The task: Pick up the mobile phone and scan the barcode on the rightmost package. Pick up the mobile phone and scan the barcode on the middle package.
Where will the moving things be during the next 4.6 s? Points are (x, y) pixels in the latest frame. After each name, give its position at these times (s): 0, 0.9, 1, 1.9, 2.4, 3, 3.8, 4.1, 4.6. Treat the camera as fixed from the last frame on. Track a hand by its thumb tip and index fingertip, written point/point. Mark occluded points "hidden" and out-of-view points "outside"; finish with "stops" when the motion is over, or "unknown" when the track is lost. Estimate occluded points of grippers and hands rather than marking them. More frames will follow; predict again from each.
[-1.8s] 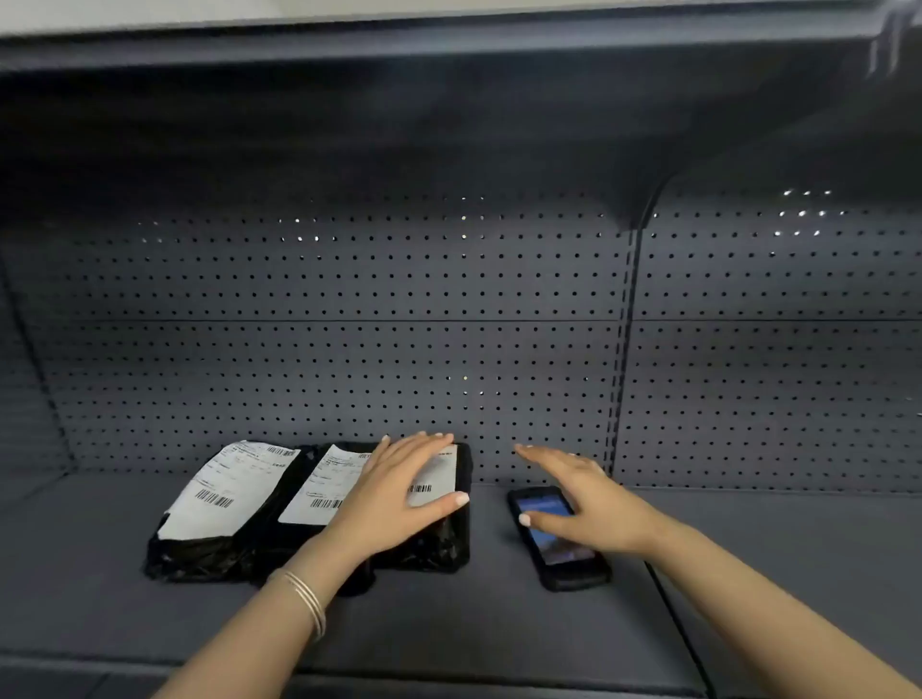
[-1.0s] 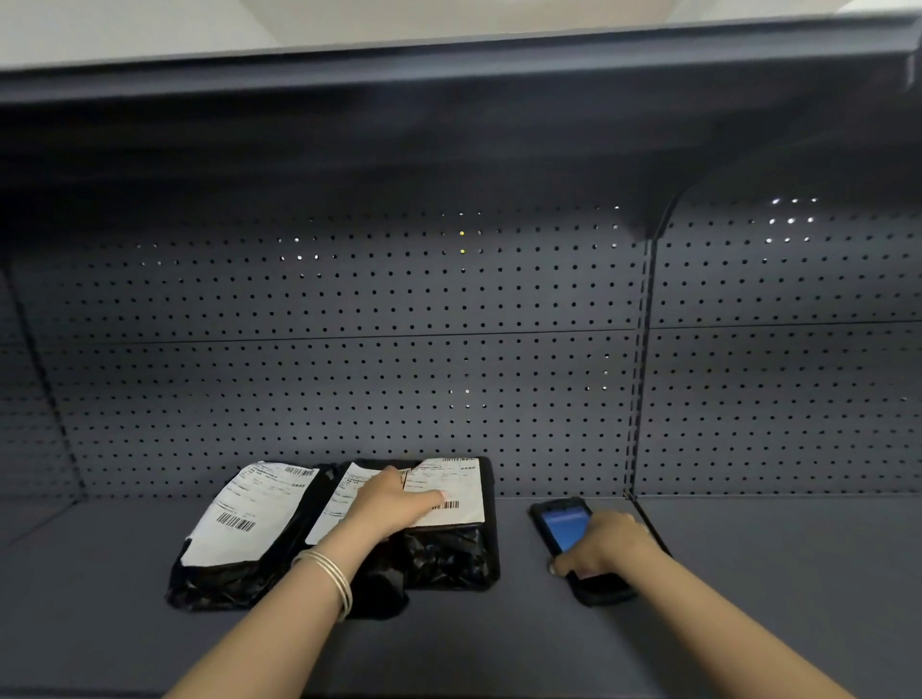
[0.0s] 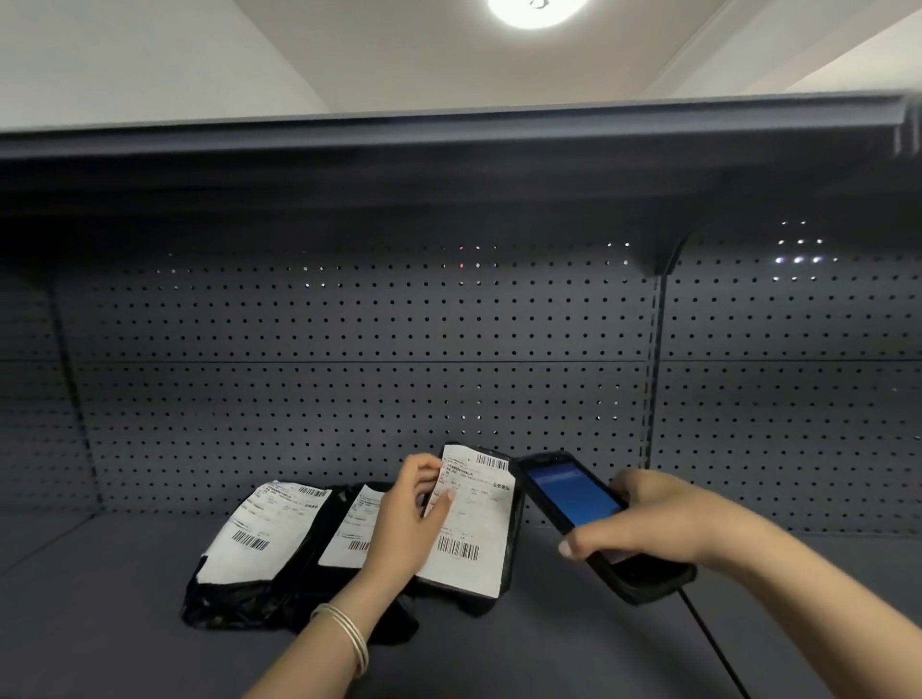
black mobile phone: (599, 525) (599, 540) (599, 540) (566, 530) (523, 532) (396, 552) (409, 520) (421, 549) (456, 550)
small black package with white label: (473, 526) (476, 518) (477, 518) (487, 544) (460, 579) stops
boxy black package with white label: (360, 549) (360, 549) (360, 549) (360, 549) (360, 549) (348, 559) (328, 511) (335, 522) (344, 529)
left hand: (452, 493)/(448, 474) (452, 490)/(457, 463) (453, 490)/(455, 462) (452, 511)/(443, 482) (440, 492)/(431, 472) (355, 507)/(353, 492) (335, 465)/(343, 465) (336, 479)/(341, 473) (335, 485)/(336, 474)
right hand: (562, 549)/(598, 524) (553, 560)/(618, 549) (554, 562)/(613, 558) (530, 550)/(566, 517) (483, 555)/(521, 522) (332, 569)/(409, 532) (356, 544)/(420, 527) (363, 578)/(439, 561) (396, 582)/(466, 594)

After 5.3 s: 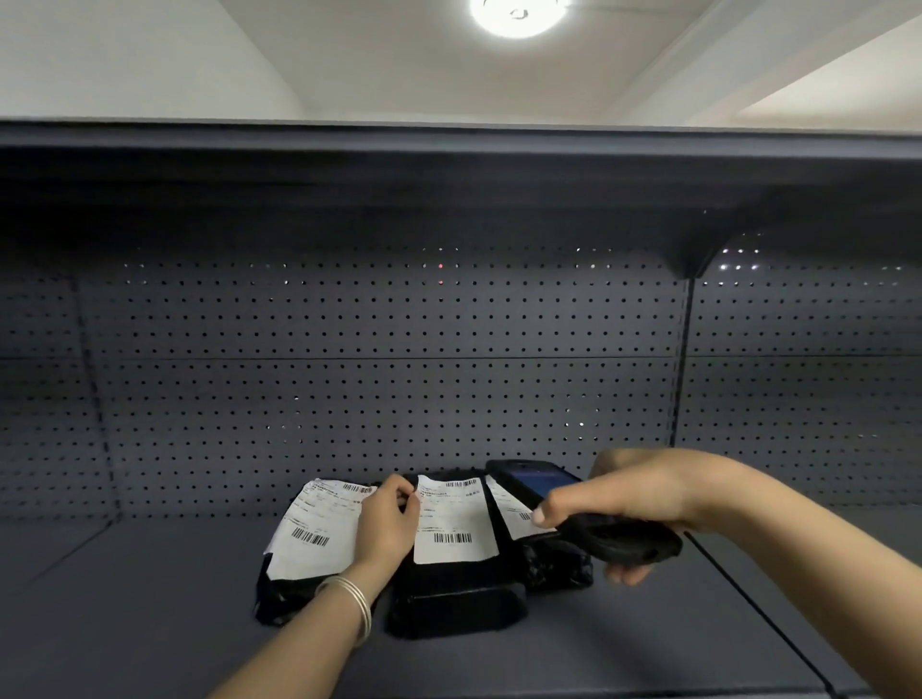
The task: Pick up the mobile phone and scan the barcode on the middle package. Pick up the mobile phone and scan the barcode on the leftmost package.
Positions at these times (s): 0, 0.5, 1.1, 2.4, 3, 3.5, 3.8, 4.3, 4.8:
black mobile phone: (581, 512) (543, 501) (422, 512) (447, 539) (490, 549) (464, 528) (444, 527) (533, 488) (689, 536)
boxy black package with white label: (455, 548) (468, 542) (471, 564) stops
crinkled black package with white label: (314, 548) (314, 548) (331, 550) (334, 525) (351, 525) (345, 535) (359, 555) (345, 554) (345, 554)
left hand: (412, 496)/(415, 498) (441, 483)/(434, 491) (309, 494)/(300, 487) (302, 499)/(307, 470) (319, 498)/(324, 470) (320, 497)/(328, 473) (345, 511)/(349, 497) (448, 462)/(450, 443) (598, 493)/(588, 464)
right hand: (535, 534)/(585, 539) (502, 520)/(549, 531) (378, 523)/(428, 507) (399, 575)/(465, 537) (438, 572)/(495, 546) (410, 553)/(467, 511) (406, 535)/(457, 505) (502, 505)/(549, 484) (665, 551)/(703, 516)

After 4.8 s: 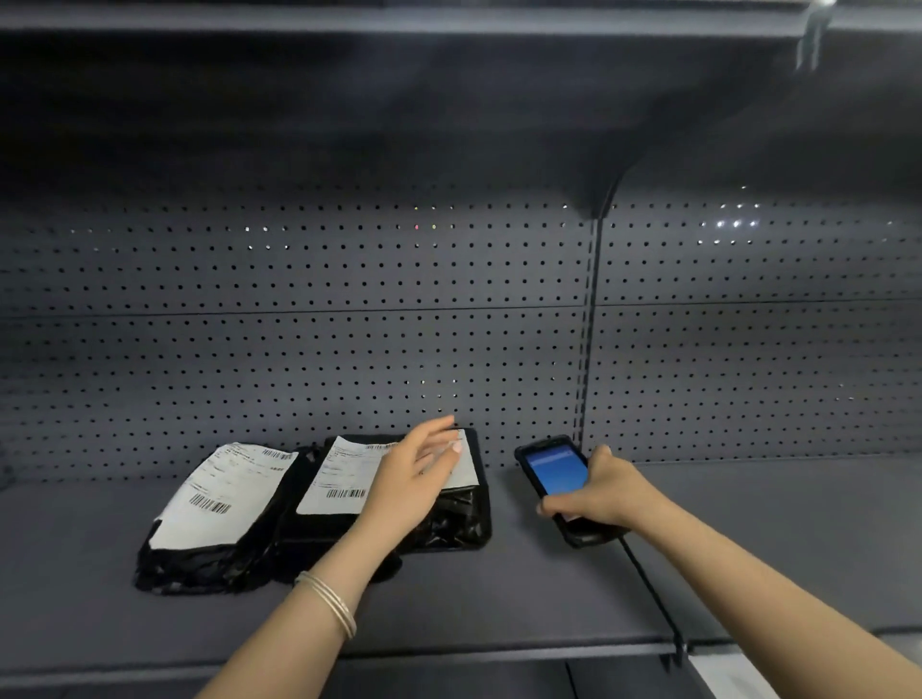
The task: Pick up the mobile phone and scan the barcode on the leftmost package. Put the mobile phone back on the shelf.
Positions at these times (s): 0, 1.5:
black mobile phone: (569, 490) (541, 516)
left hand: (462, 448)/(460, 419) (422, 440)/(426, 416)
right hand: (536, 506)/(591, 470) (501, 515)/(563, 503)

